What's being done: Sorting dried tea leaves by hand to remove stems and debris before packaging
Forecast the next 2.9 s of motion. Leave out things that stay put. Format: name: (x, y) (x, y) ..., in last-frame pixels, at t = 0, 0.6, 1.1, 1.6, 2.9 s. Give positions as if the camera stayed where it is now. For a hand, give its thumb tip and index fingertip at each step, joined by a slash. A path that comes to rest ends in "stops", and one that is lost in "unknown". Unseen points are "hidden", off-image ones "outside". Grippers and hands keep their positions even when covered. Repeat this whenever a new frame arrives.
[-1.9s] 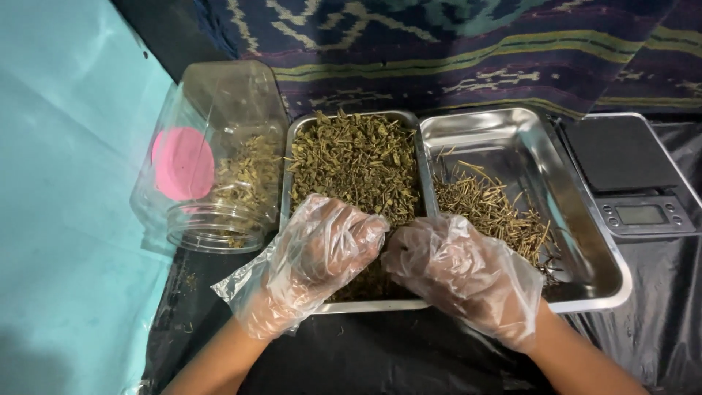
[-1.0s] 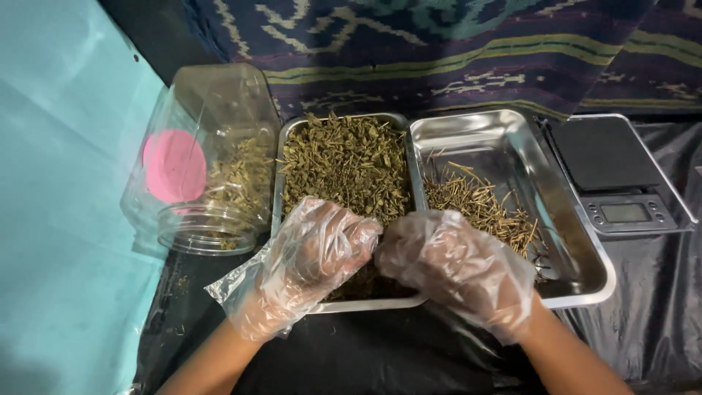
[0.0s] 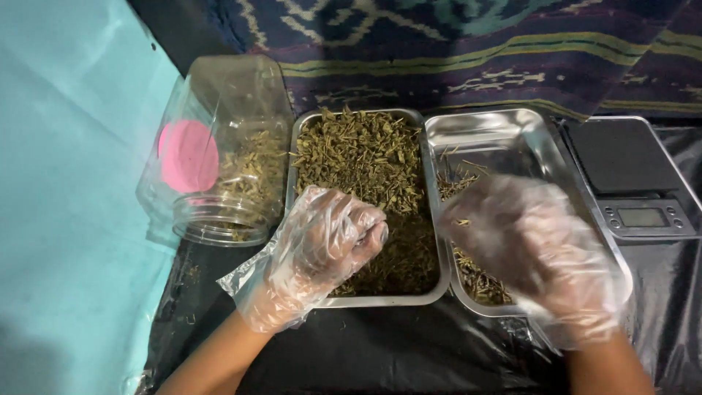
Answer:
left hand: (377, 220)/(373, 226) (376, 218)/(375, 222) (372, 217)/(367, 225) (360, 203)/(361, 196) (350, 196)/(357, 191)
right hand: (446, 234)/(467, 213) (454, 237)/(407, 228) (514, 194)/(453, 201) (538, 160)/(480, 177) (456, 203)/(429, 191)

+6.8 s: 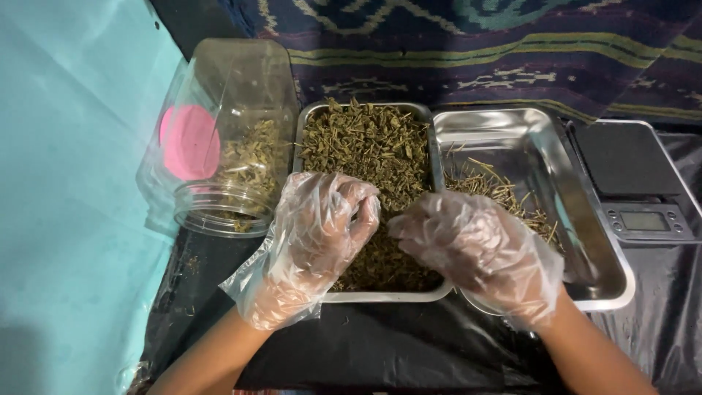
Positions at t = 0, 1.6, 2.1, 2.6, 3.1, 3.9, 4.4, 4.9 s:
handful of dried tea leaves: hidden (360, 207) (353, 203) (346, 199) (344, 199) (344, 196) (342, 199) (365, 212)
left hand: (364, 194)/(371, 190) (376, 195)/(371, 185) (355, 182)/(366, 178) (359, 187)/(360, 175) (361, 191)/(358, 175) (362, 187)/(360, 165) (358, 187)/(358, 170) (381, 199)/(375, 188)
right hand: (432, 226)/(416, 218) (521, 151)/(451, 183) (545, 118)/(432, 152) (412, 171)/(390, 188) (395, 259)/(375, 202) (475, 147)/(390, 182) (457, 157)/(399, 184) (387, 208)/(381, 207)

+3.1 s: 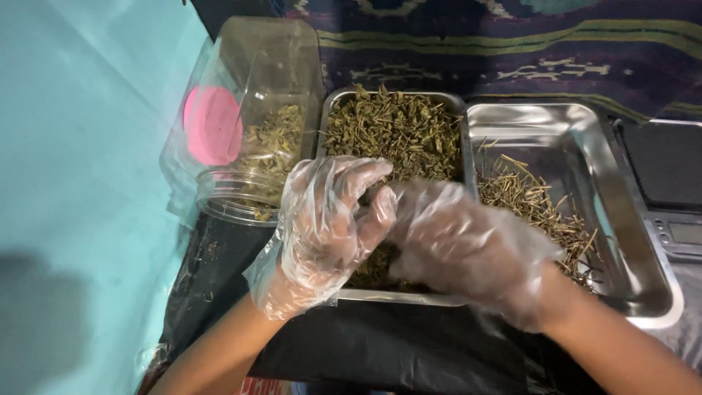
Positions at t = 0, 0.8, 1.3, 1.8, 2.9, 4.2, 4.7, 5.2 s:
handful of dried tea leaves: (367, 195) (368, 192) (366, 195) (387, 208) (389, 206) hidden hidden hidden
left hand: (387, 187)/(384, 170) (387, 183)/(387, 160) (383, 183)/(384, 164) (406, 195)/(399, 184) (408, 198)/(410, 189) (418, 235)/(414, 230) (400, 219)/(408, 210) (383, 213)/(394, 208)
right hand: (419, 262)/(400, 200) (513, 144)/(416, 178) (492, 155)/(426, 181) (410, 204)/(403, 203) (591, 173)/(528, 162) (490, 253)/(484, 242) (462, 250)/(445, 242) (453, 211)/(442, 202)

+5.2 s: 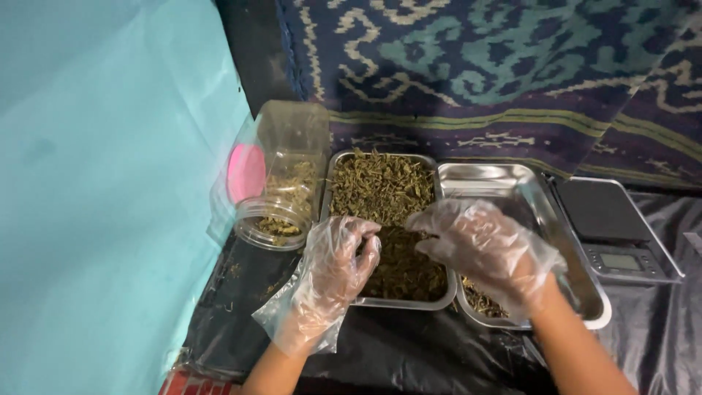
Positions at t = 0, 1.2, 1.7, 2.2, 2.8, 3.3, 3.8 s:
left hand: (373, 234)/(381, 230) (267, 242)/(290, 248) (256, 235)/(287, 230) (317, 293)/(318, 287) (384, 247)/(390, 235) (331, 254)/(333, 247) (254, 243)/(271, 247)
right hand: (424, 233)/(416, 228) (436, 230)/(435, 221) (454, 215)/(420, 232) (456, 216)/(436, 220) (454, 233)/(429, 226) (475, 216)/(434, 229) (484, 233)/(452, 225)

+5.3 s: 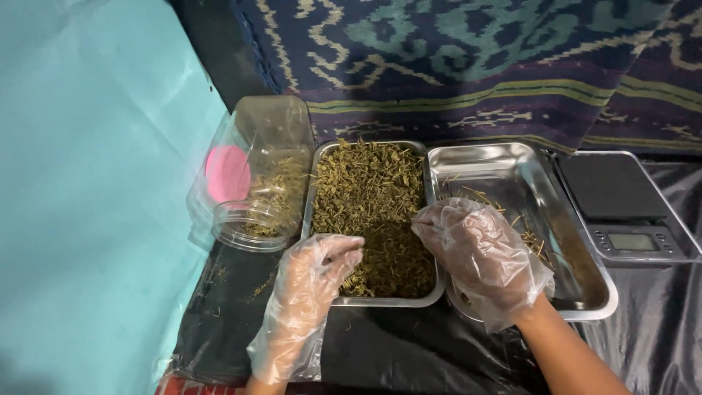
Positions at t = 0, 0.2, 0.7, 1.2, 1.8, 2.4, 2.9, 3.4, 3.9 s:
left hand: (359, 257)/(360, 241) (358, 256)/(357, 240) (237, 235)/(259, 237) (316, 257)/(327, 255) (344, 213)/(353, 193) (351, 216)/(351, 197) (342, 216)/(303, 191) (334, 206)/(341, 193) (348, 205)/(331, 192)
right hand: (452, 211)/(419, 224) (437, 207)/(412, 230) (427, 216)/(413, 226) (432, 226)/(432, 210) (401, 207)/(374, 217) (324, 235)/(311, 244) (450, 203)/(451, 195) (417, 201)/(383, 208) (389, 210)/(338, 221)

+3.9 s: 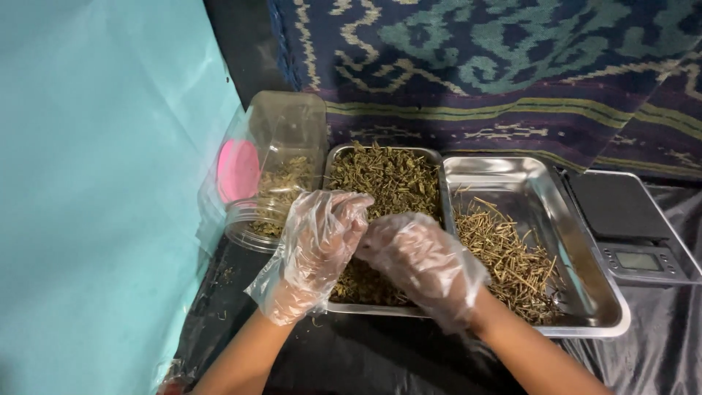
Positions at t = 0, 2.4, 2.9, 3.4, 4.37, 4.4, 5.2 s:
left hand: (372, 210)/(357, 195) (391, 250)/(391, 225) (362, 259)/(363, 209) (381, 222)/(392, 214) (394, 218)/(380, 214) (388, 218)/(383, 213) (373, 213)/(384, 203)
right hand: (409, 217)/(361, 225) (428, 234)/(410, 231) (523, 207)/(486, 205) (526, 254)/(465, 211) (461, 222)/(432, 226) (460, 221)/(431, 226) (443, 207)/(413, 204)

